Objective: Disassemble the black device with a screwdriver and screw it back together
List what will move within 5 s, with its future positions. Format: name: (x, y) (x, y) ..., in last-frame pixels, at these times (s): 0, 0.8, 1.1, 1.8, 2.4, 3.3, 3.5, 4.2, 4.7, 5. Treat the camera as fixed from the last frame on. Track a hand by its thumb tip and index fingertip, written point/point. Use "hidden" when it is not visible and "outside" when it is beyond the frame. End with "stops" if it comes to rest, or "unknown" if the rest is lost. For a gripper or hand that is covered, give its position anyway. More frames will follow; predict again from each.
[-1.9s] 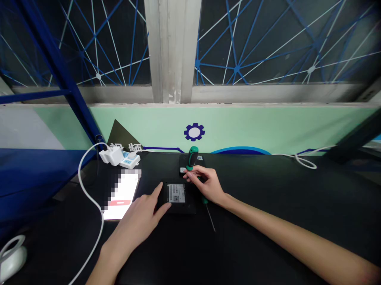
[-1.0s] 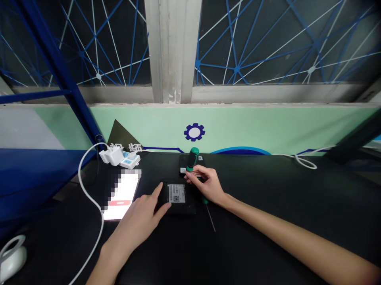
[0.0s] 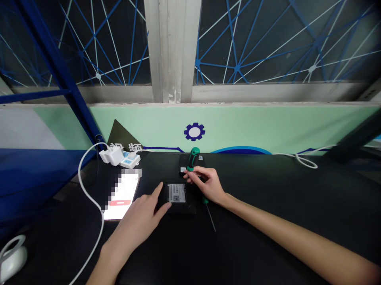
green and black screwdriver: (192, 162) (193, 163) (191, 163) (191, 163) (190, 163) (190, 163) (191, 164) (200, 159) stops
left hand: (169, 201)/(161, 182) (169, 202)/(161, 181) (169, 201)/(161, 182) (168, 201)/(161, 182) (168, 202)/(161, 182) (168, 202)/(161, 182) (168, 202)/(161, 181) (169, 203)/(166, 184) (167, 198)/(170, 180) (169, 200)/(172, 184)
right hand: (188, 173)/(184, 175) (187, 175)/(184, 175) (186, 175)/(187, 179) (187, 175)/(184, 174) (185, 175)/(187, 176) (185, 175)/(187, 176) (187, 175)/(185, 176) (192, 168)/(192, 171) stops

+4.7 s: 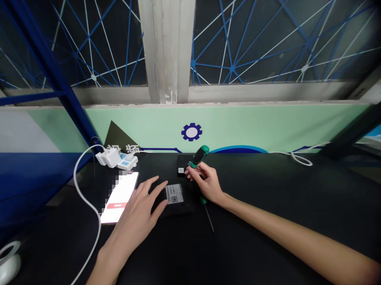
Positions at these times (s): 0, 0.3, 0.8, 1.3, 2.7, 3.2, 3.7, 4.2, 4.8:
green and black screwdriver: (197, 160) (197, 160) (197, 160) (198, 161) (191, 164) stops
left hand: (165, 199)/(168, 181) (167, 201)/(170, 185) (164, 199)/(169, 188) (161, 196)/(164, 189) (165, 202)/(162, 185) stops
right hand: (189, 169)/(189, 172) (189, 169)/(189, 172) (189, 169)/(189, 172) (189, 169)/(189, 172) (183, 176)/(190, 180) (183, 177)/(190, 180) (184, 177)/(186, 182) stops

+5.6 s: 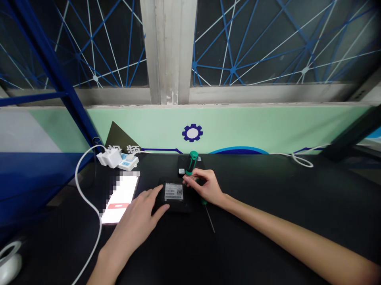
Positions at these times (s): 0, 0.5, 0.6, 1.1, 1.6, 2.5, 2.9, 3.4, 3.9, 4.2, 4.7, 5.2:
green and black screwdriver: (190, 166) (191, 167) (191, 167) (190, 169) (190, 167) (191, 168) (205, 160) (205, 168) (206, 182) (209, 190) (209, 193) (207, 197)
right hand: (184, 178)/(187, 184) (185, 178)/(186, 183) (184, 178)/(186, 184) (182, 179)/(189, 182) (185, 179)/(186, 182) (183, 180)/(191, 181) (194, 167)/(197, 154) (199, 152)/(199, 162) (194, 175)/(199, 172) (196, 182)/(201, 179) (197, 181)/(204, 183) (197, 181)/(203, 183)

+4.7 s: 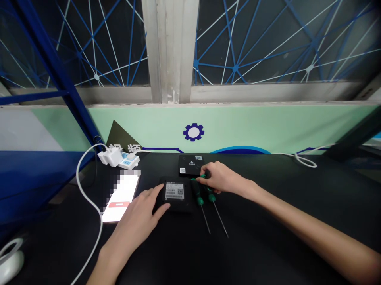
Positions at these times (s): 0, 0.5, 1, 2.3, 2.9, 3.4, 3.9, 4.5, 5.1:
black box device with white label: (175, 194) (175, 194) (175, 194) (175, 194) (176, 191) (176, 180) (172, 185) (172, 195) (169, 196)
green and black screwdriver: (210, 193) (208, 197) (207, 198) (214, 202) stops
left hand: (167, 202)/(163, 184) (167, 202)/(163, 184) (167, 202)/(164, 183) (166, 201)/(161, 184) (162, 192)/(161, 185) (157, 184)/(159, 177) (140, 175)/(152, 168) (160, 195)/(163, 184) (165, 202)/(165, 181)
right hand: (198, 180)/(205, 183) (198, 181)/(204, 183) (197, 201)/(194, 177) (187, 211)/(182, 178) (189, 215)/(180, 174) (186, 188)/(182, 172) (188, 190)/(179, 182) (187, 220)/(176, 198) (191, 204)/(188, 201)

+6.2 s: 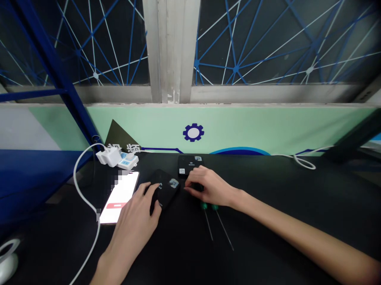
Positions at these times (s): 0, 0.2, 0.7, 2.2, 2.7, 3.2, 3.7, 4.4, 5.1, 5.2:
black box device with white label: (161, 189) (161, 188) (159, 184) (163, 168) (164, 168) (163, 167) stops
black box device with white label: (190, 165) (190, 165) (190, 165) (190, 165) (190, 165) (192, 167) (191, 166) (189, 176) (183, 201) (182, 203)
left hand: (156, 199)/(159, 184) (151, 206)/(164, 197) (160, 202)/(168, 184) (169, 178)/(169, 164) (171, 178)/(170, 164) (171, 179)/(170, 164) (171, 181)/(168, 166) (154, 177)/(162, 169) (153, 181)/(159, 174) (153, 181)/(158, 173)
right hand: (187, 188)/(188, 191) (190, 180)/(189, 181) (193, 175)/(191, 175) (190, 174)/(188, 171) (191, 173)/(187, 170) (190, 174)/(187, 167) (189, 180)/(182, 158) (185, 194)/(178, 164) (180, 226)/(170, 184) (179, 228)/(169, 186)

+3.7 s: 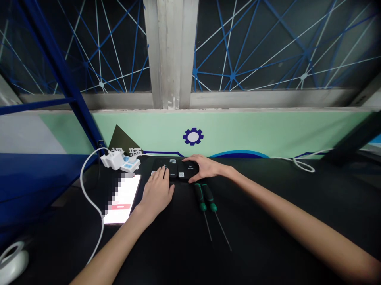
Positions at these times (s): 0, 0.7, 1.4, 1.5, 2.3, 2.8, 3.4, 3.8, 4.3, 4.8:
black box device with white label: (190, 169) (187, 179) (180, 202) (179, 203) (182, 200) (181, 199) (180, 190) (179, 186) (177, 202) (178, 206)
left hand: (171, 184)/(169, 169) (156, 180)/(163, 172) (154, 184)/(160, 177) (154, 184)/(159, 176) (160, 187)/(164, 179) (162, 188)/(165, 179) (152, 183)/(160, 176) (153, 183)/(161, 178) (156, 185)/(163, 178) (170, 197)/(170, 184)
right hand: (189, 183)/(182, 161) (185, 196)/(178, 168) (180, 227)/(171, 187) (179, 229)/(170, 188) (187, 217)/(180, 181) (191, 215)/(182, 182) (188, 193)/(184, 172) (192, 192)/(185, 181) (193, 225)/(186, 220) (199, 204)/(192, 194)

